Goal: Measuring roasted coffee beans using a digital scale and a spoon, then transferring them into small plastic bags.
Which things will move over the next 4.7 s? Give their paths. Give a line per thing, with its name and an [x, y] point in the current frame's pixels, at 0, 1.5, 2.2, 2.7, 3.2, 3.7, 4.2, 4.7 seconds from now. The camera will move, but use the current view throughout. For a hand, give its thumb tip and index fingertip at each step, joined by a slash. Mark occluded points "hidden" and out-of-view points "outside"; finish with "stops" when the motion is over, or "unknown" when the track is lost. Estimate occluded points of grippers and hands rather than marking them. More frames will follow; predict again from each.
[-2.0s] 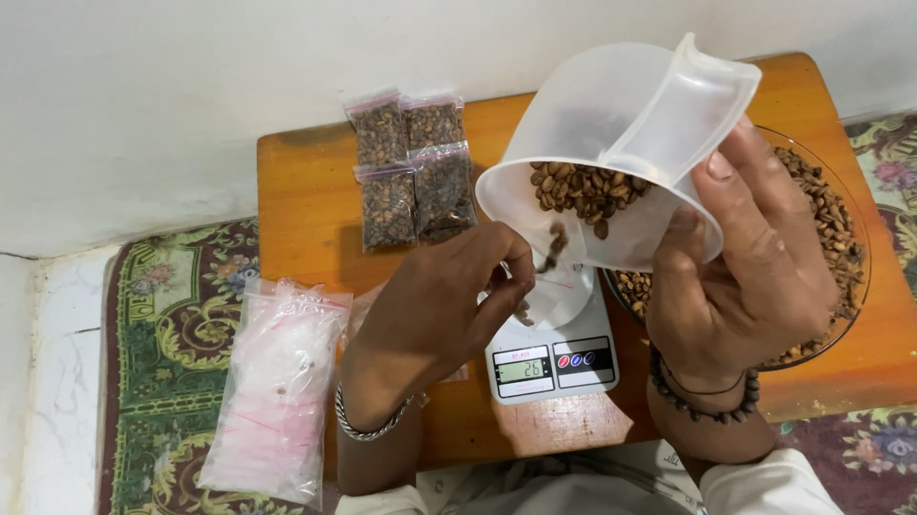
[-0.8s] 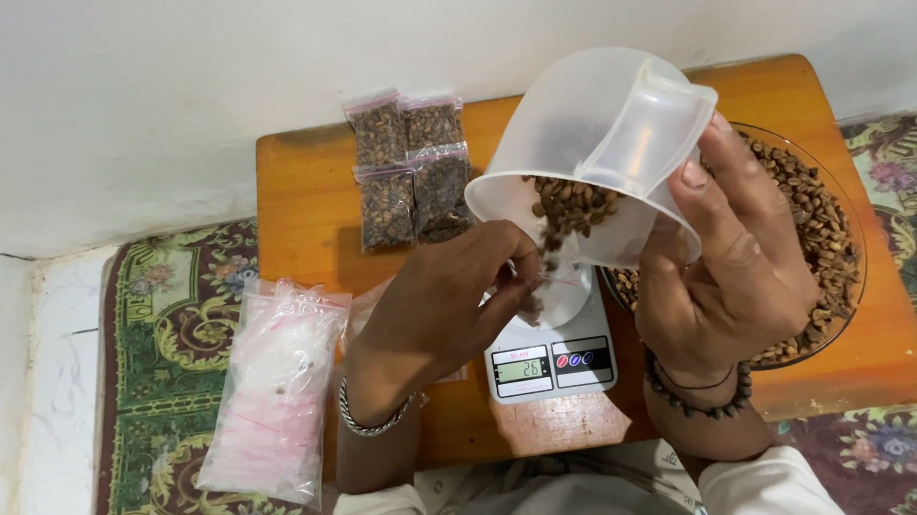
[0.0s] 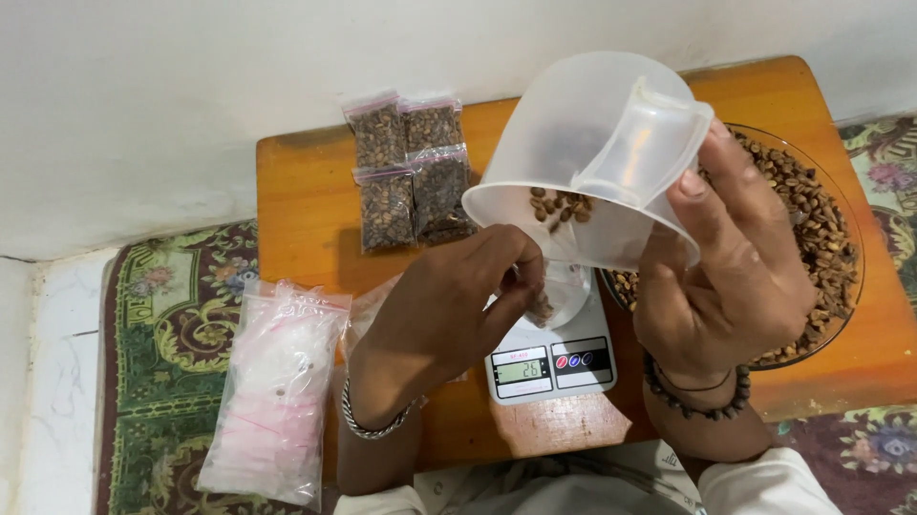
translucent plastic measuring cup: [596, 157] [600, 155] [599, 157] [595, 159] [596, 161] [586, 193] [673, 134] [527, 218]
small clear zip bag of coffee beans: [546, 289] [546, 287] [547, 284] [551, 287] [546, 287] [545, 306] [541, 274] [501, 275]
left hand: [532, 295]/[528, 283] [534, 294]/[529, 281] [539, 290]/[533, 281] [542, 293]/[535, 278] [538, 283]/[528, 272] [523, 287]/[525, 264] [524, 283]/[521, 275] [488, 314]/[481, 301]
right hand: [665, 219]/[679, 186] [670, 224]/[688, 192] [670, 218]/[686, 200] [657, 213]/[676, 205] [658, 225]/[672, 217] [588, 272]/[634, 276] [720, 200]/[746, 170] [587, 188]/[577, 157]

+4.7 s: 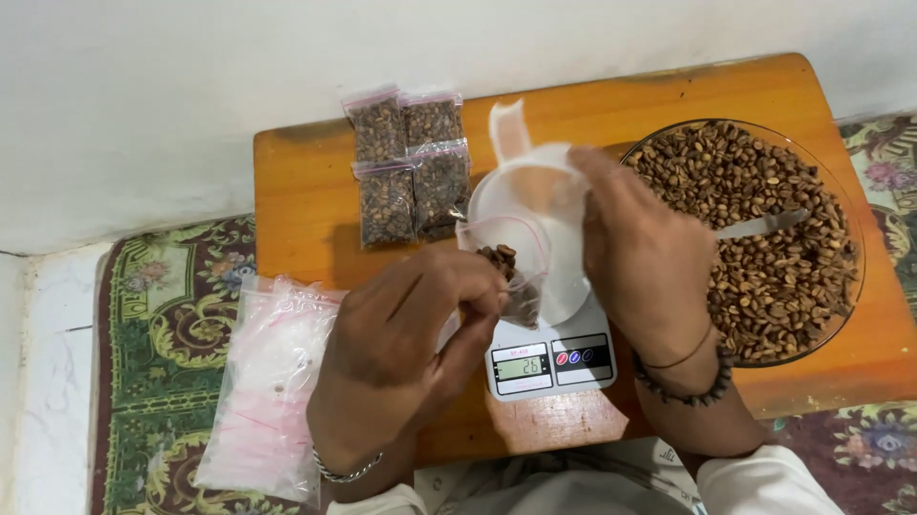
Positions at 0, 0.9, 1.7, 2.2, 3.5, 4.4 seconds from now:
translucent plastic measuring cup: [533, 215] [545, 254] stops
small clear zip bag of coffee beans: [509, 272] [513, 260] [549, 270] [541, 265] [531, 281] [539, 289]
left hand: [494, 311]/[488, 298] [497, 303]/[496, 284] [520, 265]/[522, 238] [540, 251]/[504, 196] [545, 281]/[545, 223] [566, 291]/[557, 221]
right hand: [592, 186]/[582, 154] [558, 222]/[560, 170] [560, 276]/[554, 246] [581, 260]/[571, 243] [566, 281]/[573, 261] [584, 289]/[595, 269]

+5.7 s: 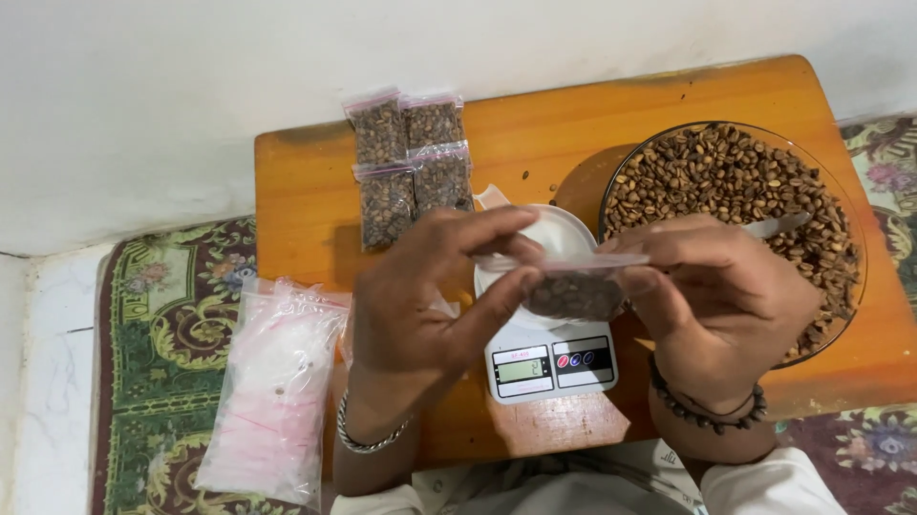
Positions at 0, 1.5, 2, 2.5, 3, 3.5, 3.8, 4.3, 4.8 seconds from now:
small clear zip bag of coffee beans: [570, 286] [550, 296] [551, 298] [581, 291] [593, 279] [386, 171] [357, 155] [372, 178] [391, 195]
left hand: [535, 275]/[524, 219] [548, 287]/[541, 208] [545, 295]/[544, 228] [527, 302]/[523, 228] [507, 284]/[460, 192] [408, 240]/[337, 141] [372, 210]/[299, 128] [351, 202]/[329, 131] [386, 216]/[368, 188]
right hand: [634, 271]/[648, 262] [584, 287]/[598, 272] [587, 291]/[599, 276] [638, 268]/[648, 253] [675, 239]/[691, 224] [793, 247]/[769, 217] [791, 246]/[776, 221] stops

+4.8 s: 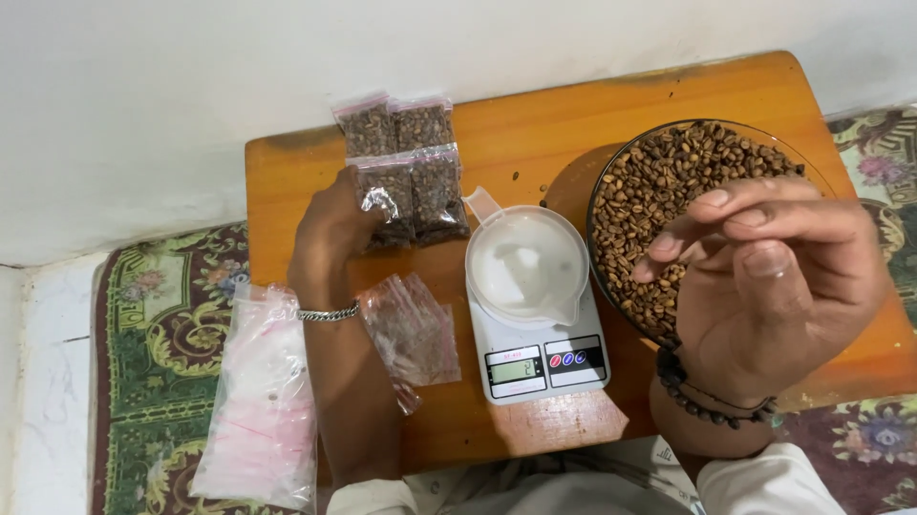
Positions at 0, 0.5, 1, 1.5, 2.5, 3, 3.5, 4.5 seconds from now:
metal spoon: [714, 233] [714, 233] [714, 233] [714, 233] [714, 233] [714, 233] [707, 240] [740, 301]
left hand: [378, 219]/[360, 191] [414, 197]/[360, 146] [399, 153]/[351, 144] [403, 155]/[353, 133] [504, 208]/[499, 185] [439, 227]/[462, 237] [417, 262]/[438, 227] [431, 268]/[440, 230]
right hand: [765, 240]/[760, 221] [770, 244]/[762, 218] [759, 249]/[755, 221] [769, 249]/[762, 222] [787, 262]/[778, 233] [846, 238]/[821, 211] [716, 231]/[726, 214] [759, 287]/[744, 292]

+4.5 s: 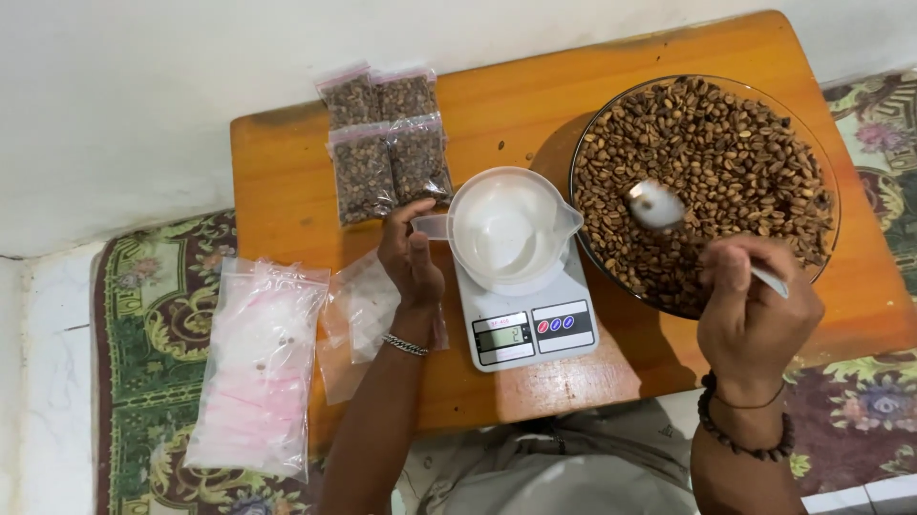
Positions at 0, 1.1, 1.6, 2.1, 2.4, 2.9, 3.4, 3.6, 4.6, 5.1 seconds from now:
metal spoon: [702, 240] [599, 234] [585, 240] [733, 206] [676, 215] [685, 223] [630, 235] [599, 240] [713, 236] [744, 264]
left hand: [417, 236]/[428, 204] [426, 235]/[434, 205] [421, 235]/[440, 220] [423, 237]/[433, 218] [421, 236]/[433, 218] [425, 239]/[435, 218] [439, 243]/[440, 219] [439, 243]/[441, 220] [431, 242]/[438, 216] [432, 239]/[439, 215]
right hand: [733, 241]/[721, 249] [633, 246]/[614, 244] [620, 246]/[594, 252] [760, 230]/[747, 217] [693, 225]/[676, 234] [719, 225]/[701, 227] [670, 245]/[652, 238] [638, 254]/[617, 255] [764, 249]/[743, 242] [772, 280]/[737, 293]

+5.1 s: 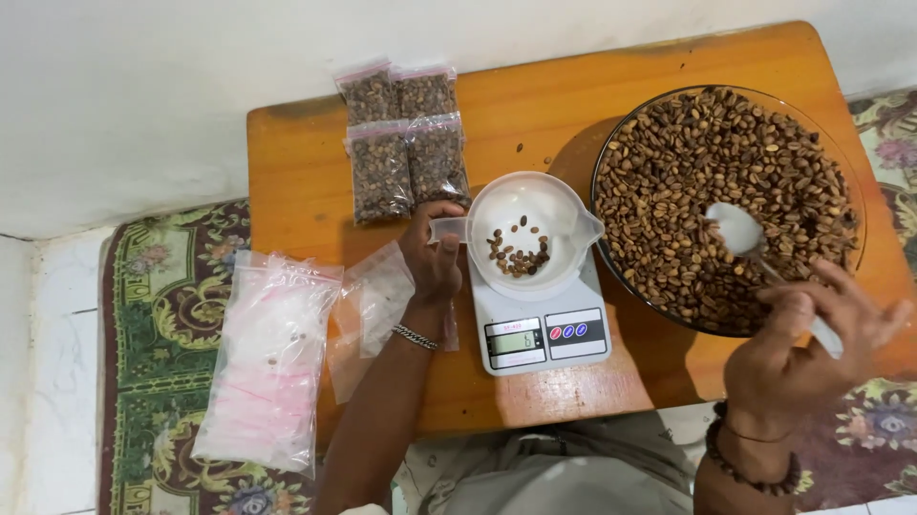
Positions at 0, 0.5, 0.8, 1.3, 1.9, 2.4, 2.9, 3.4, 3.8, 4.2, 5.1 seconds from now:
metal spoon: [774, 275] [715, 262] [714, 259] [640, 267] [591, 277] [661, 267] [660, 254] [665, 261] [669, 264] [626, 275] [683, 250]
right hand: [804, 292]/[765, 303] [753, 272]/[728, 276] [751, 273]/[728, 274] [683, 287]/[668, 281] [621, 304]/[600, 303] [698, 301]/[673, 294] [670, 272]/[655, 282] [694, 269]/[672, 275] [708, 281]/[678, 284] [661, 296]/[638, 295] [708, 273]/[690, 270]

